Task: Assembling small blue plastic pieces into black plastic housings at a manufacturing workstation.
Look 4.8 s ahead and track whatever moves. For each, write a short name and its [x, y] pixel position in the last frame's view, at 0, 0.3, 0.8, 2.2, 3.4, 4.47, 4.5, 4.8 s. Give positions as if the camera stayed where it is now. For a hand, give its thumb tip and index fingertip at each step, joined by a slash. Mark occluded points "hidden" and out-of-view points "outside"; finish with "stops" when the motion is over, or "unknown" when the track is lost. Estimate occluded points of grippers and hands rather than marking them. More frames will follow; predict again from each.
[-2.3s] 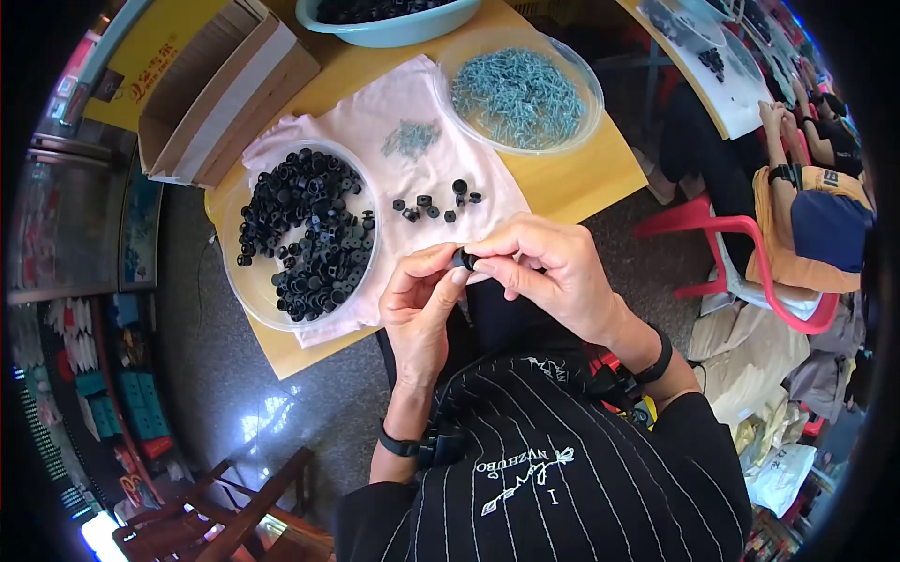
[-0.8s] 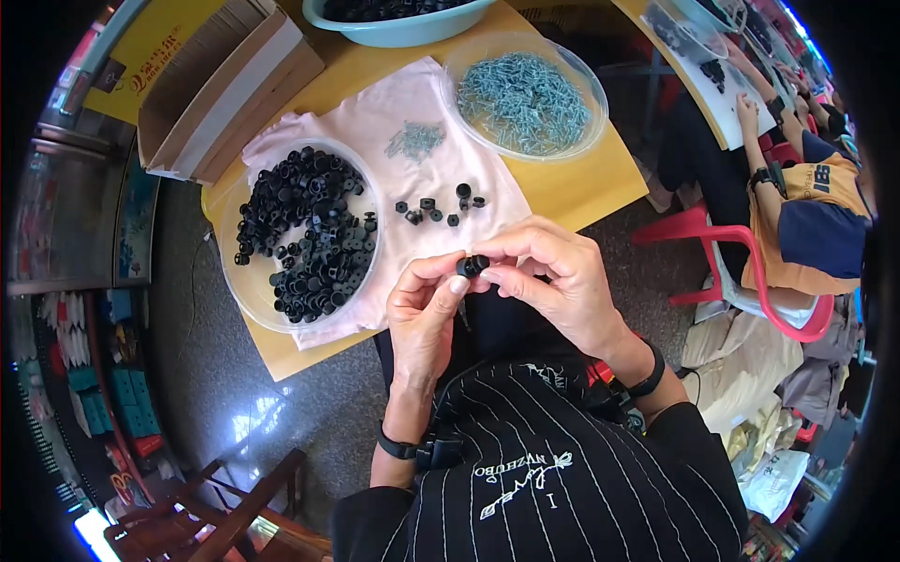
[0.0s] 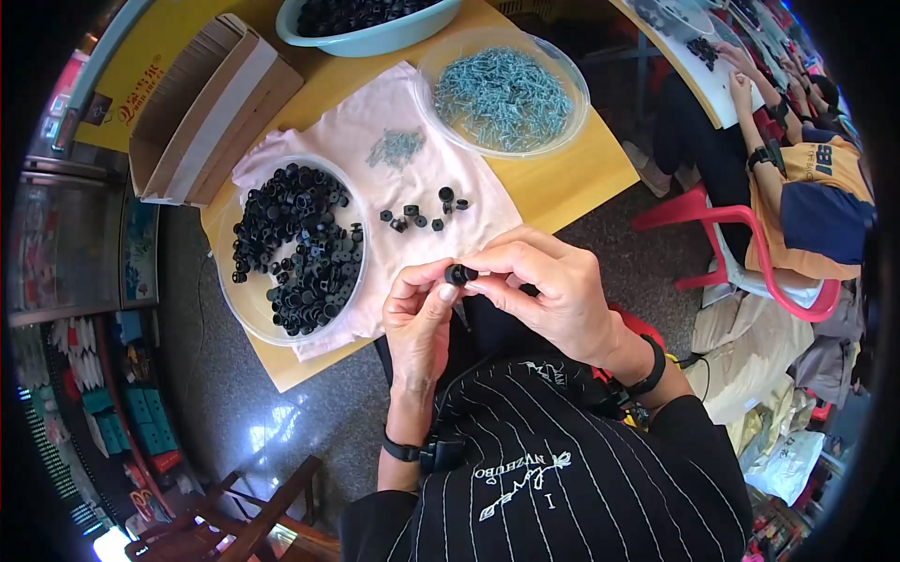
black plastic cap assembly: [460, 274] [461, 274] [462, 274] [467, 267] [463, 267] [464, 307] [461, 306] [445, 136]
left hand: [445, 289]/[440, 262] [452, 290]/[443, 263] [454, 286]/[448, 263] [463, 286]/[453, 270] [448, 279]/[448, 270] [437, 305]/[470, 289] [434, 304]/[466, 289] [438, 275]/[449, 263]
right hand: [481, 287]/[476, 262] [480, 286]/[476, 263] [484, 286]/[474, 265] [486, 282]/[474, 255] [476, 274]/[472, 253] [473, 312]/[471, 305] [470, 311]/[467, 305] [451, 158]/[454, 134]

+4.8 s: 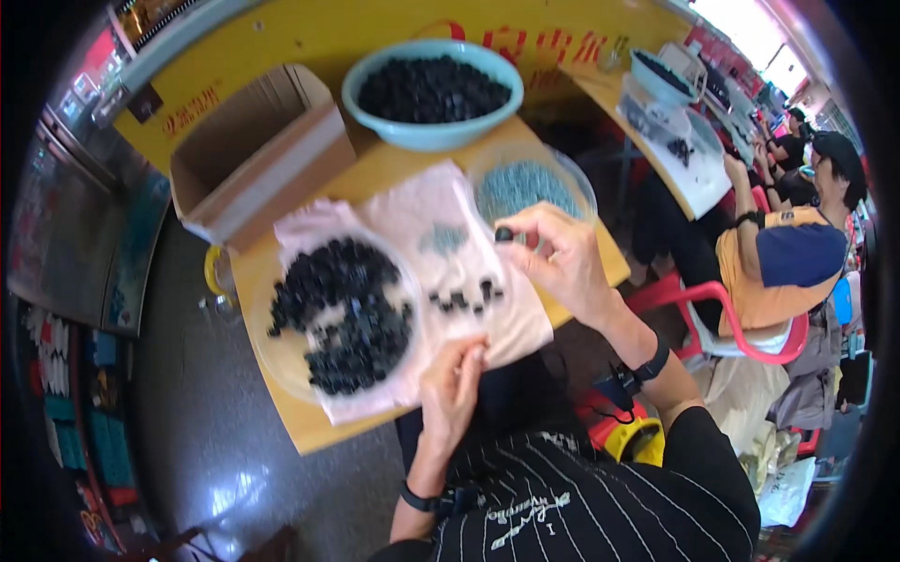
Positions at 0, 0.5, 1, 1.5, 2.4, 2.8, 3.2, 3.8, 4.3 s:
small black plastic insert: [478, 309] [478, 309] [478, 309] [478, 309] [510, 312] [505, 319] [499, 326] [498, 325] [504, 336]
left hand: [474, 350]/[480, 341] [491, 347]/[490, 335] [458, 325]/[458, 316] [456, 326]/[451, 317] [455, 282]/[453, 278] [436, 269]/[437, 265] [436, 274]/[439, 270] [471, 350]/[468, 343] [482, 350]/[482, 342]
right hand: [507, 252]/[510, 232] [480, 51]/[486, 50] [501, 278]/[498, 269] [497, 295]/[494, 282] [514, 311]/[512, 301] [514, 334]/[507, 327] [511, 332]/[502, 323] [501, 333]/[497, 322] [506, 345]/[497, 332]

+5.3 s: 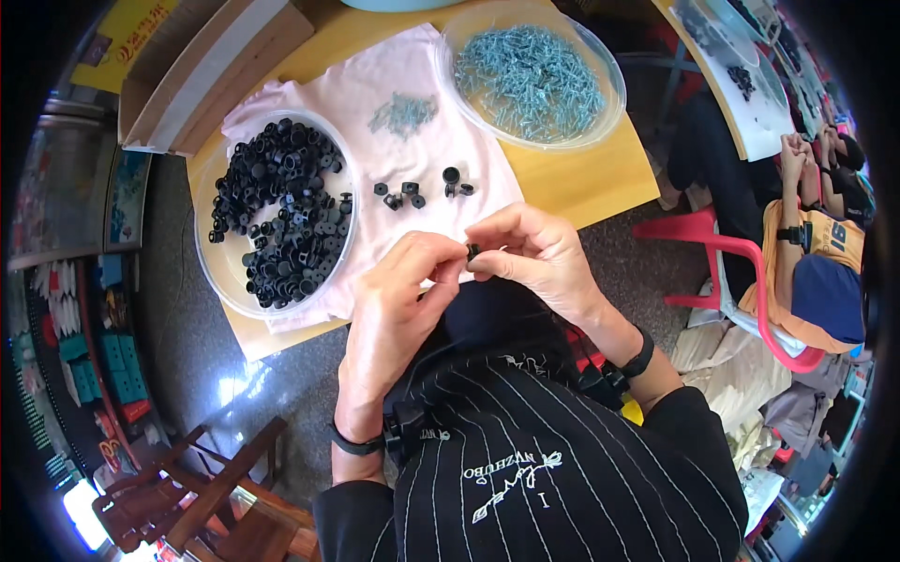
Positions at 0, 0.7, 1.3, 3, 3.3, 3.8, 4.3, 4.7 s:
round black plastic housing: [450, 174] [450, 174] [430, 181] [454, 257] [444, 256] [453, 263] stops
small black plastic insert: [472, 251] [498, 216] [471, 222] [487, 236] [478, 241] [491, 242] [476, 256] [472, 263]
tiny metal spring: [465, 254] [486, 217] hidden [476, 246] [468, 254] [483, 257] [464, 263] [462, 265]
left hand: [456, 272]/[455, 257] [448, 201]/[437, 175] [430, 203]/[420, 176] [450, 276]/[442, 245] [442, 277]/[432, 244] [445, 279]/[439, 251] [434, 277]/[444, 247] [433, 278]/[439, 247]
right hand: [479, 262]/[470, 247] [513, 223]/[503, 207] [481, 234]/[477, 217] [516, 233]/[486, 222] [505, 236]/[476, 225] [516, 246]/[492, 228] [494, 269]/[486, 240] [486, 281]/[478, 250]

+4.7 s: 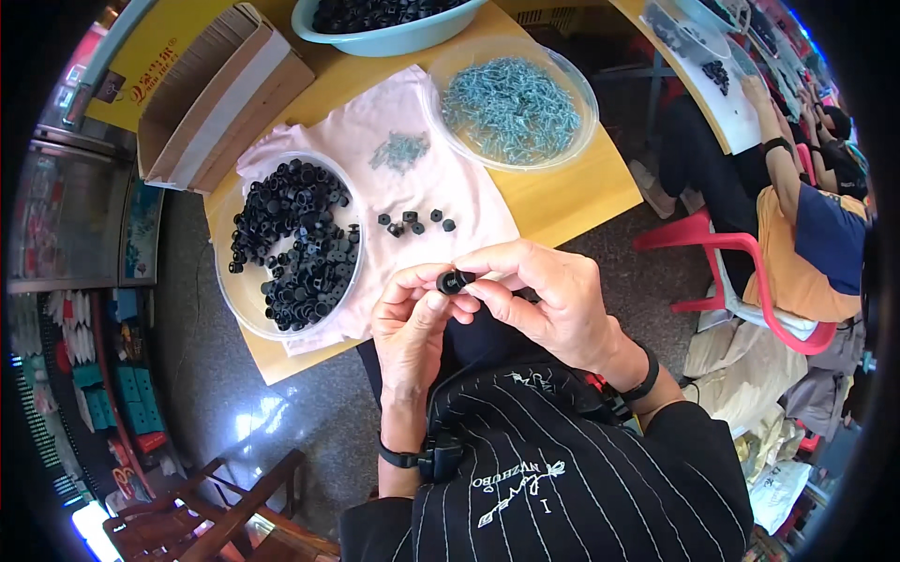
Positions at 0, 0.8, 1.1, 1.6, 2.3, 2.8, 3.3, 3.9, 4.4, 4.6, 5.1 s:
round black plastic housing: [449, 282] [459, 280] [464, 276] [465, 270] [472, 263] [469, 269] [478, 272] [485, 281] [499, 313] [500, 326] [484, 293]
small black plastic insert: [465, 277] [466, 281] [471, 271] [469, 269] [477, 260] [474, 264] [482, 266] [491, 277] [505, 308] [508, 321] [492, 292]
left hand: [434, 294]/[437, 267] [452, 291]/[451, 267] [457, 291]/[454, 264] [458, 289]/[449, 272] [469, 281]/[460, 264] [467, 290]/[456, 269] [476, 292]/[464, 274] [479, 301]/[478, 280] [489, 327]/[485, 314] [490, 337]/[489, 331] [474, 311]/[470, 289]
right hand: [479, 291]/[468, 264] [486, 288]/[473, 270] [489, 277]/[475, 262] [479, 284]/[472, 256] [484, 273]/[478, 247] [492, 273]/[481, 252] [500, 277]/[494, 260] [508, 277]/[494, 258] [520, 313]/[508, 297] [527, 325]/[508, 309] [510, 297]/[498, 279]

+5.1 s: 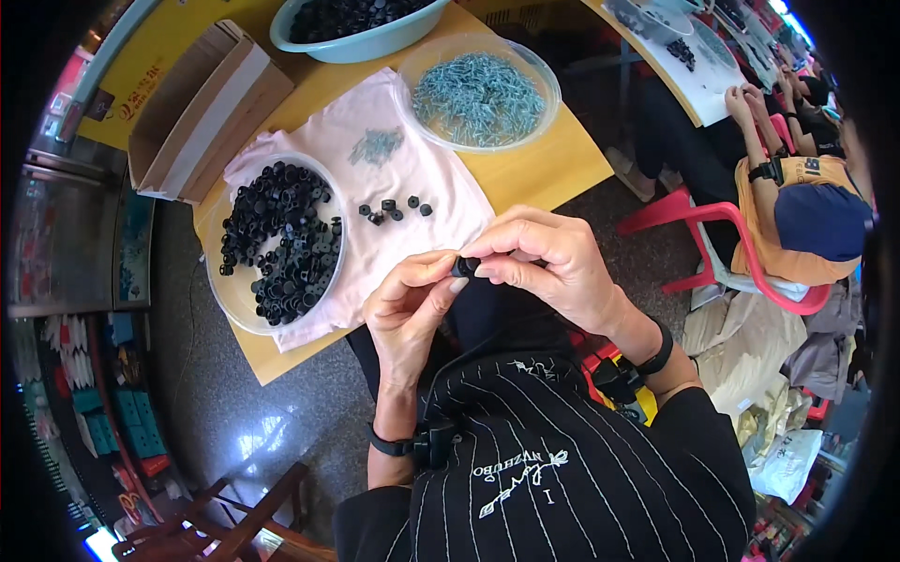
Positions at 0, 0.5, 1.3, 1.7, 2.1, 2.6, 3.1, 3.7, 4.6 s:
round black plastic housing: [463, 266] [462, 252] [462, 251] [466, 250] [468, 247] [465, 262] [462, 268] [469, 263] [473, 262]
left hand: [456, 287]/[450, 264] [455, 275]/[451, 250] [458, 271]/[450, 253] [465, 270]/[454, 255] [466, 268]/[454, 253] [461, 282]/[449, 264] [458, 282]/[447, 265] [468, 282]/[452, 261] [469, 280]/[465, 257]
right hand: [488, 267]/[475, 250] [480, 255]/[470, 241] [478, 269]/[471, 237] [479, 264]/[471, 234] [480, 257]/[473, 228] [489, 269]/[481, 250] [496, 268]/[490, 247] [493, 266]/[493, 248] [499, 275]/[485, 250]

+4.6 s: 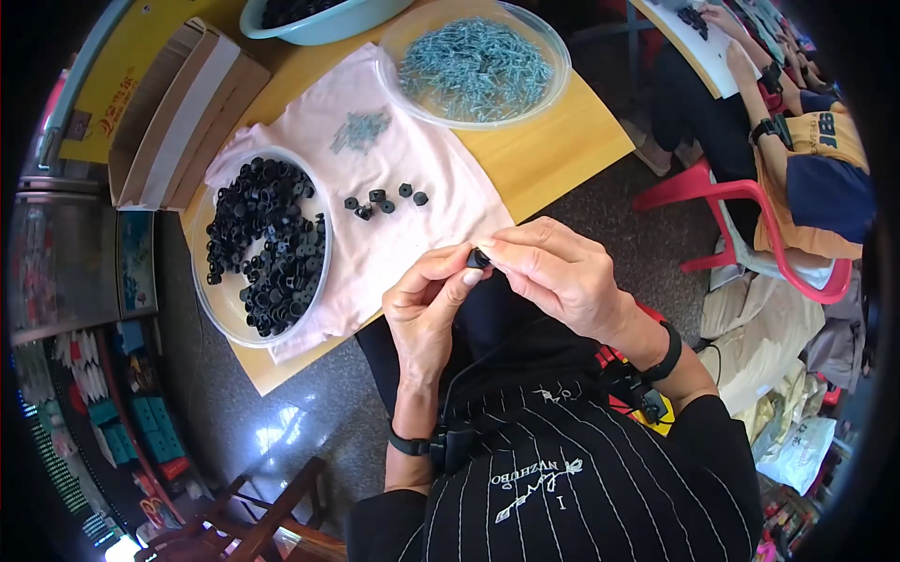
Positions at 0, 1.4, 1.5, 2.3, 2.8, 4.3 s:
round black plastic housing: [477, 259] [464, 256] [465, 257] [443, 300] [446, 21] hidden
small black plastic insert: [481, 257] [466, 253] [466, 254] [446, 299] [450, 21] hidden
small black plastic insert: [405, 190] [405, 190] [405, 190] [405, 190] [405, 190] [430, 176]
left hand: [474, 278]/[468, 252] [447, 270]/[447, 265] [442, 270]/[443, 265] [412, 300]/[449, 282] [410, 235]/[415, 234] [411, 215]/[406, 210]
right hand: [508, 272]/[489, 246] [481, 266]/[476, 247] [479, 267]/[475, 247] [455, 305]/[453, 291] [446, 42]/[442, 18] [436, 194]/[434, 174]

